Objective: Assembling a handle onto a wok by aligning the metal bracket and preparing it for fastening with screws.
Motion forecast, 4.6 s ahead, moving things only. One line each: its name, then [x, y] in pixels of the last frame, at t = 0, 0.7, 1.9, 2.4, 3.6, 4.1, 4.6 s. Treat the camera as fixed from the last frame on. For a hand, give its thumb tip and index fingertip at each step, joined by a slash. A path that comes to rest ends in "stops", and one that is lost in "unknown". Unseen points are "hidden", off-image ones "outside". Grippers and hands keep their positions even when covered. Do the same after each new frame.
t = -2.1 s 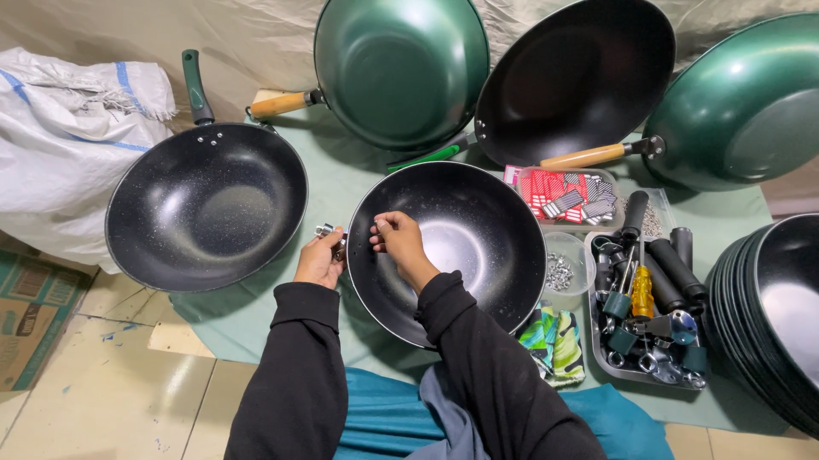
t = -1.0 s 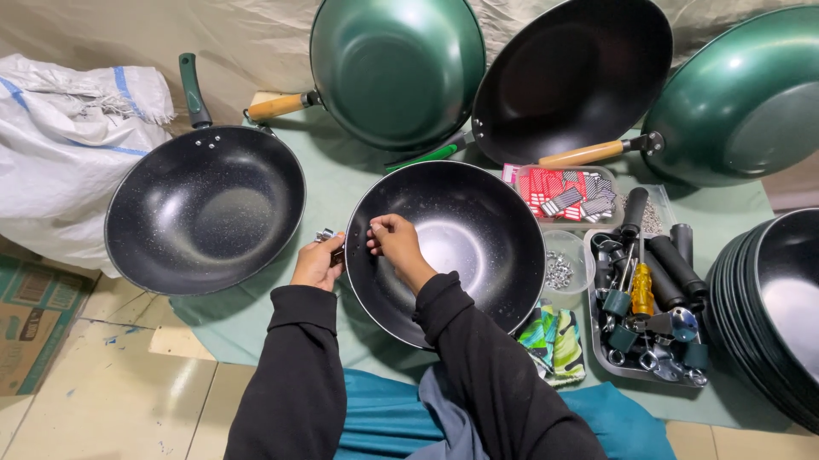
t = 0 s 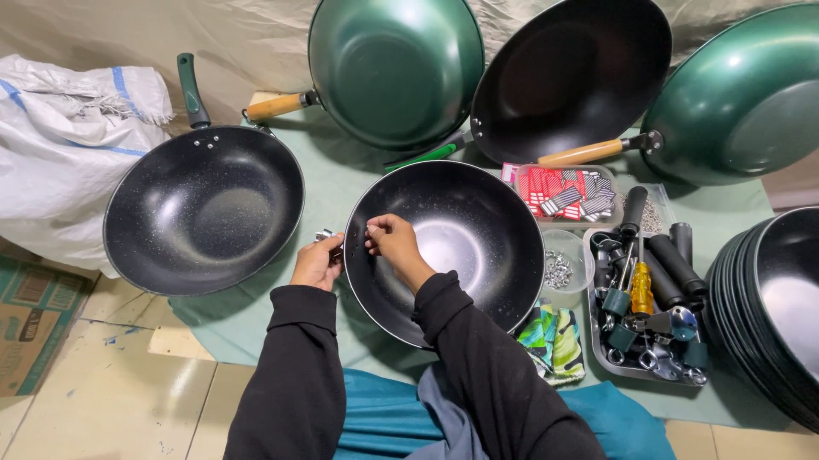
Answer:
left hand: [345, 234]/[341, 236] [346, 230]/[342, 234] [345, 230]/[342, 234] [346, 230]/[341, 234] [340, 254]/[343, 238] stops
right hand: [370, 228]/[369, 225] [368, 230]/[368, 227] [359, 235]/[359, 231] [357, 234]/[358, 231] [337, 267]/[359, 232] stops

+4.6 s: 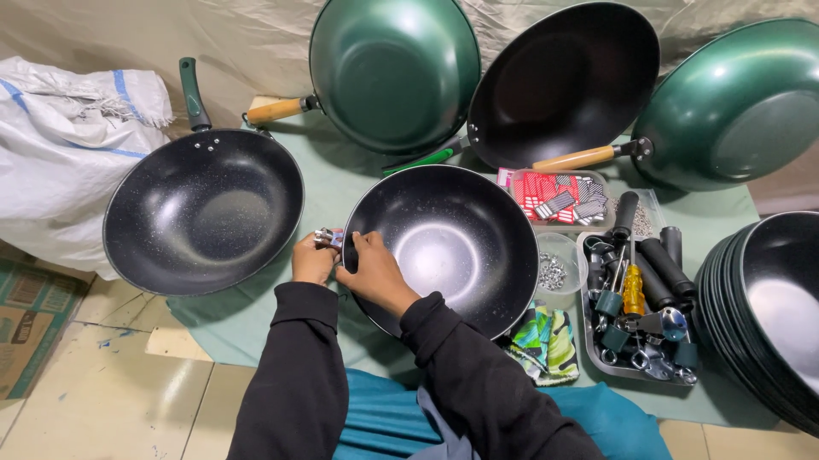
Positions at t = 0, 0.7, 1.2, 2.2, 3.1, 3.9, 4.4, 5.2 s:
right hand: [338, 269]/[358, 235] [339, 271]/[356, 235] [337, 271]/[356, 234] [359, 247]/[358, 234] [362, 250]/[358, 235] [356, 237]/[356, 234] stops

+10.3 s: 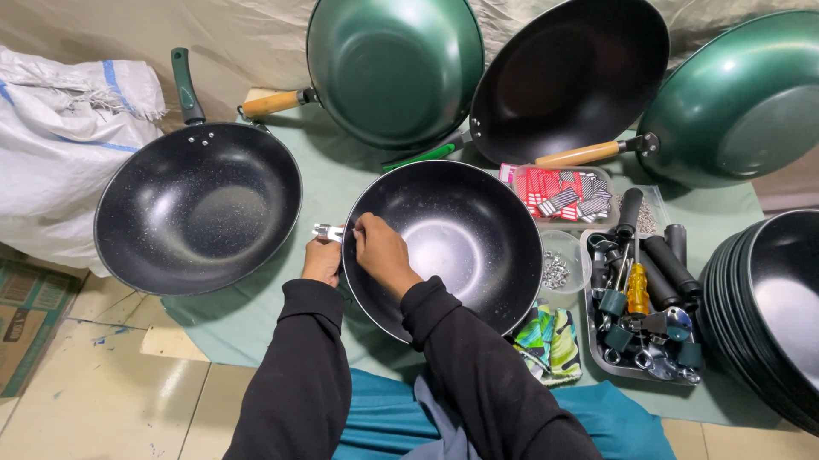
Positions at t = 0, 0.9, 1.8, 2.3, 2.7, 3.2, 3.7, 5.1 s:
green wok with black interior, no handle: [442, 253] [443, 255] [442, 252] [441, 255] [428, 253] [403, 247] [459, 243] [476, 250]
metal handle bracket: [329, 233] [329, 234] [329, 234] [329, 234] [316, 228] [355, 210] [552, 212] [579, 227]
left hand: [350, 234]/[349, 230] [347, 238]/[346, 237] [337, 240]/[340, 242] [344, 238]/[344, 237] [337, 235]/[338, 226] [348, 204]/[344, 205] [532, 195]/[521, 199] [559, 217]/[548, 215]
right hand: [357, 234]/[360, 229] [359, 235]/[358, 229] [352, 246]/[358, 233] [338, 291]/[358, 232] [338, 288]/[348, 229] [366, 275]/[354, 212] [520, 264]/[512, 223] [556, 235]/[548, 228]

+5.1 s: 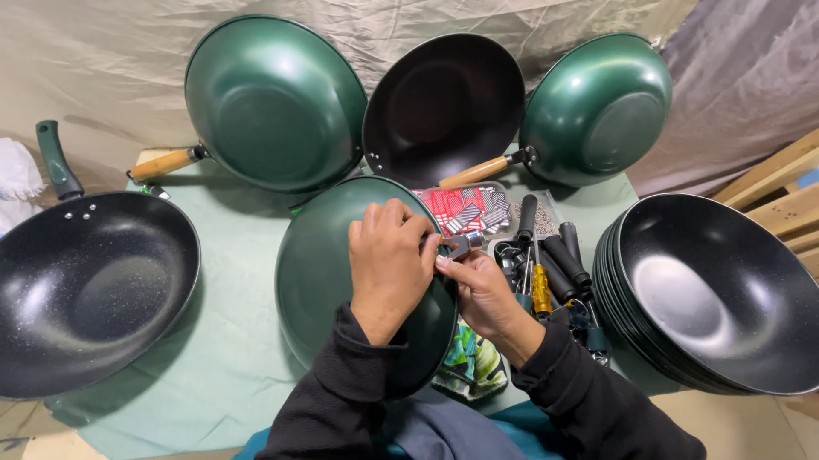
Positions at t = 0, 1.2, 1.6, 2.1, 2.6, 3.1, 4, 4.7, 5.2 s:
green wok with black interior, no handle: [365, 284] [358, 289] [357, 289] [359, 289] [350, 292] [352, 297] [359, 293] [338, 283] [322, 295]
metal handle bracket: [456, 245] [444, 253] [448, 251] [448, 253] [435, 263] [445, 262] [439, 249] [395, 226] [249, 281]
left hand: [436, 239]/[424, 239] [420, 239]/[414, 241] [426, 244]/[416, 242] [426, 245]/[417, 245] [417, 244]/[409, 252] [419, 249]/[412, 250] [414, 236]/[415, 236] [368, 235]/[372, 222] [251, 311]/[248, 291]
right hand: [437, 256]/[431, 250] [430, 264]/[421, 259] [431, 264]/[423, 259] [427, 265]/[421, 253] [425, 279]/[422, 260] [426, 283]/[427, 265] [424, 261]/[426, 243] [360, 312]/[365, 263] [269, 354]/[246, 286]

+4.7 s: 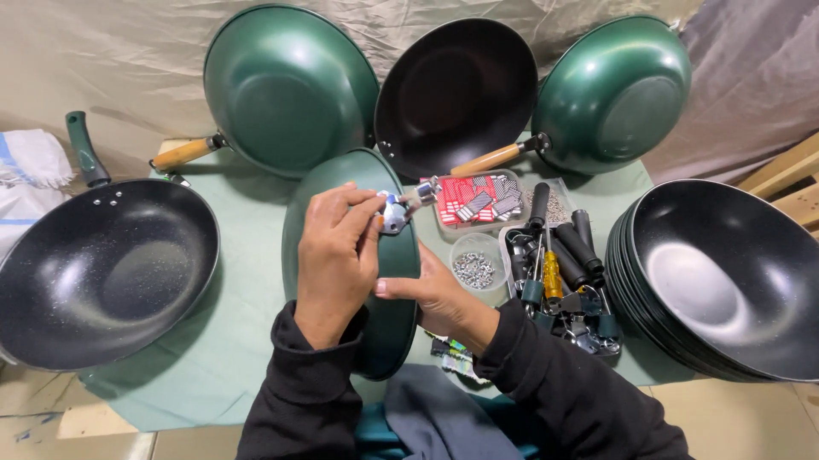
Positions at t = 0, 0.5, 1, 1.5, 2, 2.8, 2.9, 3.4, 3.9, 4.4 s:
green wok with black interior, no handle: [351, 262] [336, 274] [306, 290] [324, 289] stops
metal handle bracket: [406, 206] [266, 258] [177, 326] [203, 328] [204, 314] stops
left hand: [380, 214]/[383, 202] [268, 286]/[265, 268] [206, 321]/[197, 307] [227, 326]/[221, 320] [224, 312]/[232, 309] [224, 312]/[236, 313] [225, 312]/[237, 311] [224, 313]/[236, 311] stops
right hand: [372, 291]/[376, 244] [285, 329]/[263, 264] [250, 378]/[208, 326] [344, 302]/[328, 294] [474, 251]/[472, 255] [474, 257]/[477, 262] [470, 259]/[477, 261] [478, 257]/[477, 261] [470, 255]/[473, 262] [480, 259]/[478, 263]

